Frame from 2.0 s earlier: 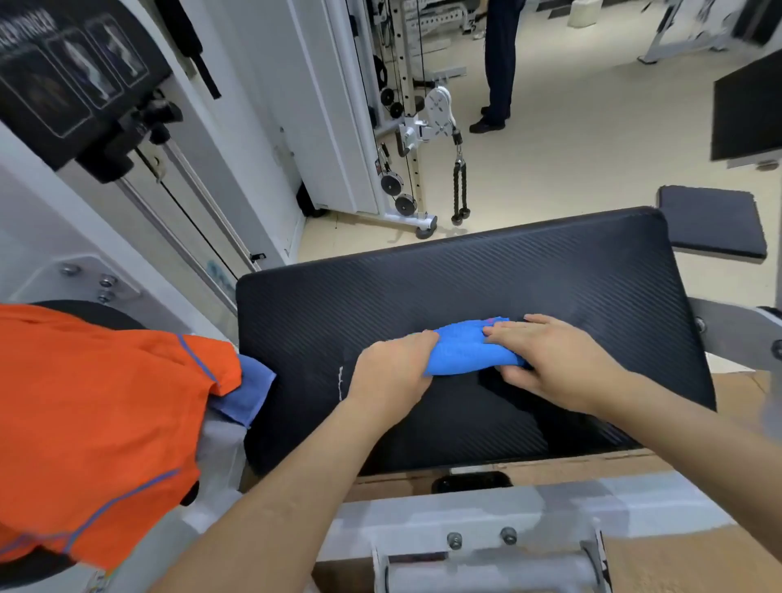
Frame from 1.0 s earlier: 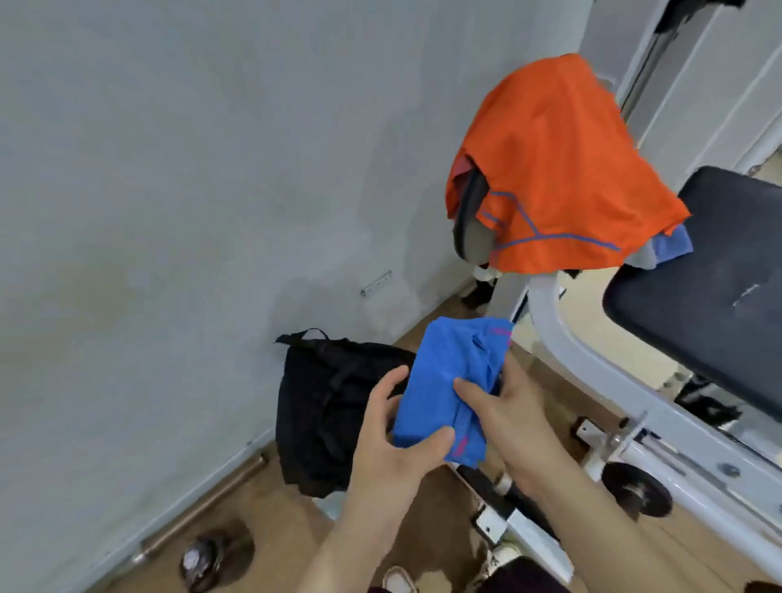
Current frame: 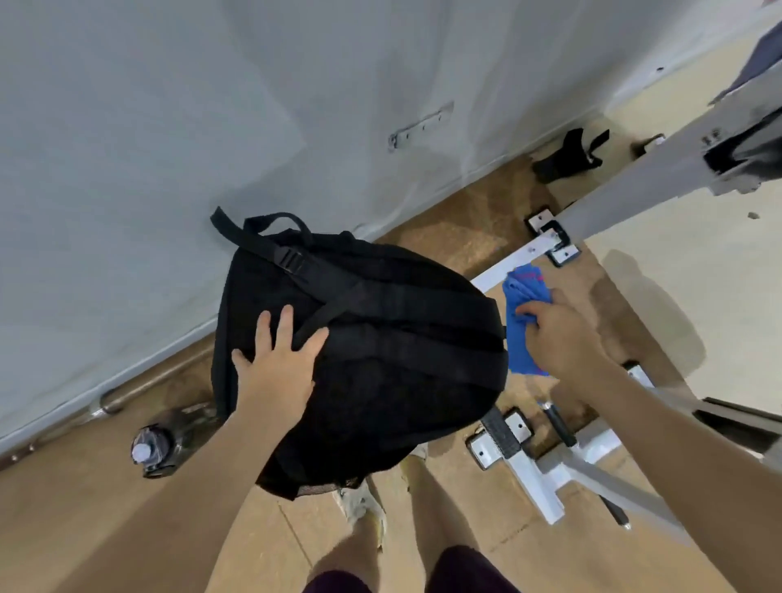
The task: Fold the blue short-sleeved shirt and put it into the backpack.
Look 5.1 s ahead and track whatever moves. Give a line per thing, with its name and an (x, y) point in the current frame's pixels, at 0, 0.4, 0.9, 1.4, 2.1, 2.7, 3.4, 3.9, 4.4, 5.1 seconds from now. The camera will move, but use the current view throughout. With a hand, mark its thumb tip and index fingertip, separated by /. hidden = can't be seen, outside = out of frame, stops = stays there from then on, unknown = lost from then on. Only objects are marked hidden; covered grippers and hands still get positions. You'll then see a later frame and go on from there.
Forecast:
blue short-sleeved shirt: (523, 312) (434, 265) (457, 280) (450, 277) (287, 60) outside (429, 271) (343, 299) (410, 319) (434, 336)
black backpack: (357, 355) (342, 351) (348, 358) (139, 447) outside (108, 469) (268, 322) (322, 325) (346, 321) (343, 316)
left hand: (310, 376)/(321, 321) (294, 378)/(316, 349) (356, 280)/(338, 262) (181, 423)/(129, 425) (55, 234)/outside outside (110, 246)/(104, 250) (277, 310)/(312, 264) (363, 315)/(384, 303) (304, 277)/(344, 277)
right hand: (533, 323)/(519, 314) (411, 310)/(442, 304) (437, 281)/(449, 293) (376, 114)/(506, 275) (214, 227)/(286, 311) (315, 121)/(338, 76) (441, 306)/(431, 288) (348, 314)/(332, 297) (410, 329)/(436, 272) (453, 349)/(438, 317)

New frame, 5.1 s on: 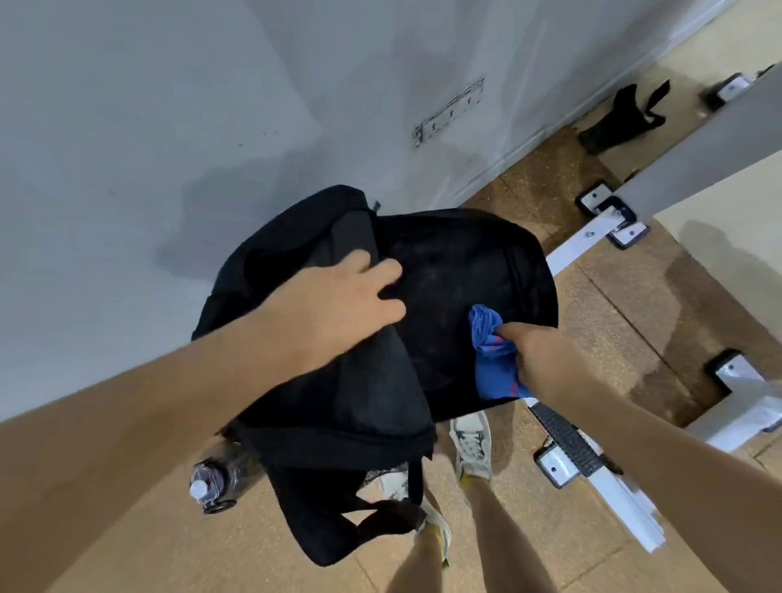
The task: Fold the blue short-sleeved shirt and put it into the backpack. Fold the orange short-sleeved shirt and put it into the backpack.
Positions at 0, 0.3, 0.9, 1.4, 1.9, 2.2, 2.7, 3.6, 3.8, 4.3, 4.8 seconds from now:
blue short-sleeved shirt: (494, 357) (478, 339) (304, 337) (291, 352) hidden hidden hidden hidden hidden hidden hidden
black backpack: (385, 348) (330, 346) (347, 334) (336, 326) (364, 327) (352, 331) (350, 370) (475, 414) stops
left hand: (335, 311)/(381, 306) (298, 327)/(277, 348) (236, 416)/(241, 326) (223, 423)/(215, 345) (333, 386)/(346, 341) (256, 385)/(251, 323) (232, 425)/(281, 393) unknown
right hand: (520, 371)/(496, 333) (501, 357)/(485, 332) (322, 323)/(309, 306) (308, 340)/(289, 304) (338, 414)/(328, 360) (354, 380)/(354, 317) (441, 420)/(433, 348) unknown

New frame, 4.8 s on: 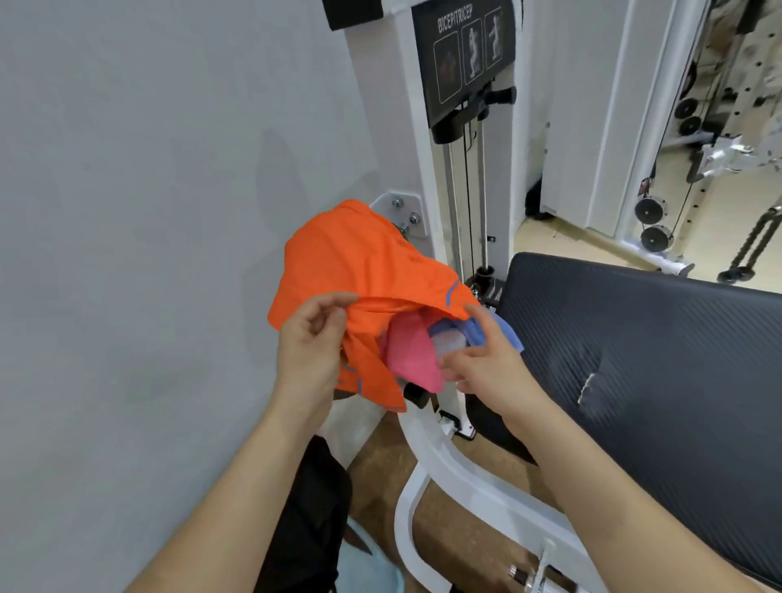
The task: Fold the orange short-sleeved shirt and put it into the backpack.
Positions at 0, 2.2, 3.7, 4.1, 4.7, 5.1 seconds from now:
orange short-sleeved shirt: (364, 281) (514, 500) (615, 461) (586, 428) (569, 428) (559, 392)
left hand: (339, 309)/(358, 299) (382, 546)/(380, 536) (621, 286)/(597, 295) (665, 360)/(667, 322) (695, 301)/(694, 269) (761, 543)/(724, 492)
right hand: (447, 361)/(452, 303) (756, 475)/(716, 482) outside (765, 380)/(778, 345) outside outside

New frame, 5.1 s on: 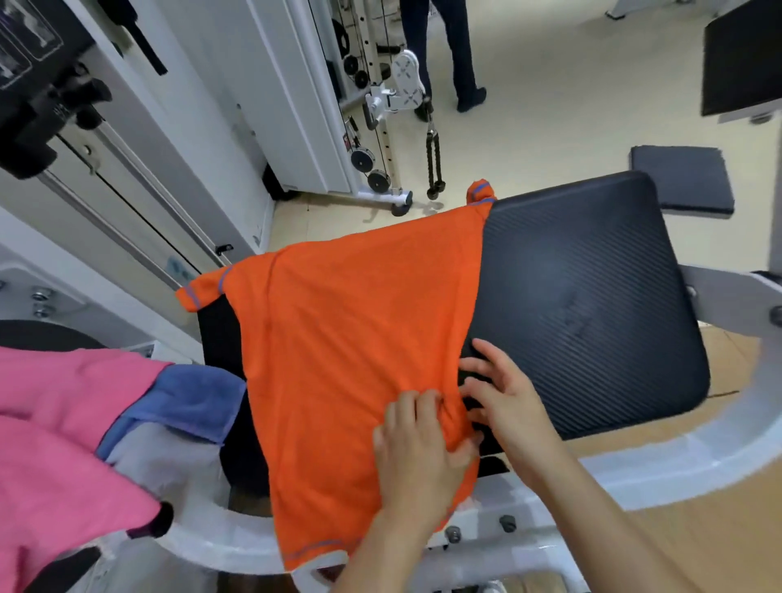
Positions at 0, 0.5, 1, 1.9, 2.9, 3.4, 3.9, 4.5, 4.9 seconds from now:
orange short-sleeved shirt: (354, 361) (357, 348) (418, 367) (462, 347) (446, 350) (454, 331) (472, 329) (465, 333) (456, 332)
left hand: (473, 438)/(445, 408) (379, 371)/(410, 376) (380, 461)/(370, 431) (304, 395)/(312, 378) (333, 359)/(348, 348) (519, 236)/(527, 187) (555, 231)/(534, 173) (500, 178)/(503, 149) (494, 174)/(490, 170)
right hand: (467, 382)/(472, 337) (415, 387)/(404, 371) (584, 382)/(582, 389) (643, 287)/(641, 299) (594, 244)/(624, 223) (610, 202)/(615, 208) (616, 175)/(625, 132) (519, 277)/(531, 213) (542, 275)/(536, 242)

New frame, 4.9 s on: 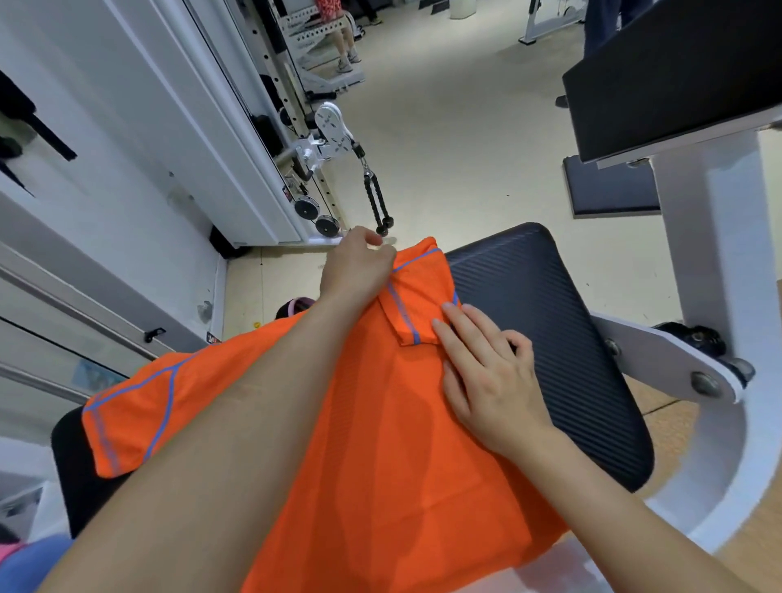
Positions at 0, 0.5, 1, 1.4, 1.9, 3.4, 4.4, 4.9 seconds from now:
orange short-sleeved shirt: (367, 440) (372, 432) (344, 442) (332, 471) (344, 461) (350, 450) (348, 473) (352, 505)
left hand: (386, 248)/(385, 242) (424, 208)/(421, 220) (445, 341)/(424, 292) (262, 436)/(263, 396) (87, 417)/(88, 423) (195, 436)/(160, 388) outside outside
right hand: (450, 360)/(439, 320) (452, 359)/(442, 320) (457, 356)/(450, 315) (425, 351)/(432, 306) (188, 441)/(179, 374) (165, 395)/(179, 345) (543, 534)/(577, 505) outside

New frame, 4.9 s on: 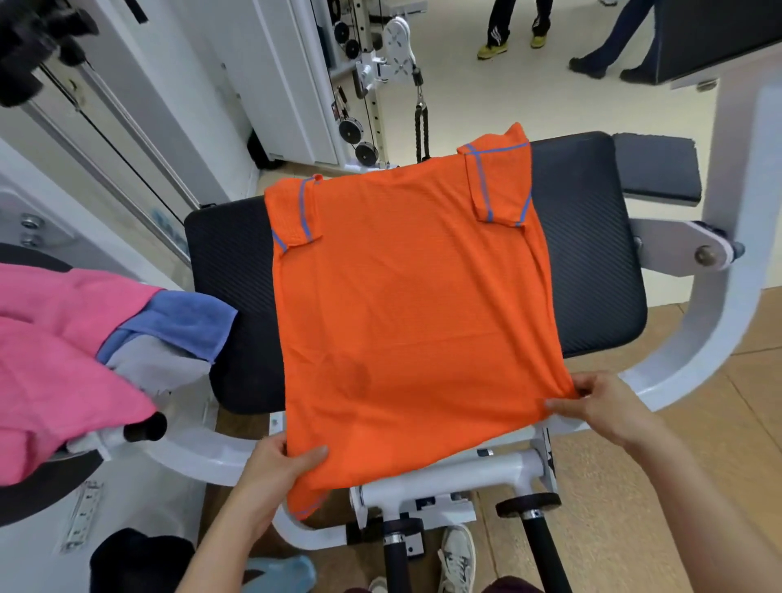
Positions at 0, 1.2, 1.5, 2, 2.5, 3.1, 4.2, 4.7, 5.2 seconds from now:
orange short-sleeved shirt: (413, 312) (413, 315) (409, 313) (411, 295) (412, 271) (417, 233) (405, 227) (413, 277) (416, 283)
left hand: (339, 445)/(324, 436) (280, 411)/(292, 402) (303, 416)/(310, 394) (285, 436)/(285, 375) (261, 347)/(268, 342) (266, 216)/(279, 214) (290, 279)/(285, 280) (304, 367)/(299, 317) (266, 227)/(242, 214)
right hand: (540, 405)/(540, 397) (583, 390)/(574, 372) (523, 433)/(544, 425) (558, 404)/(558, 404) (643, 320)/(647, 308) (567, 119)/(567, 139) (529, 243)/(531, 246) (547, 320)/(555, 315) (519, 175)/(534, 179)

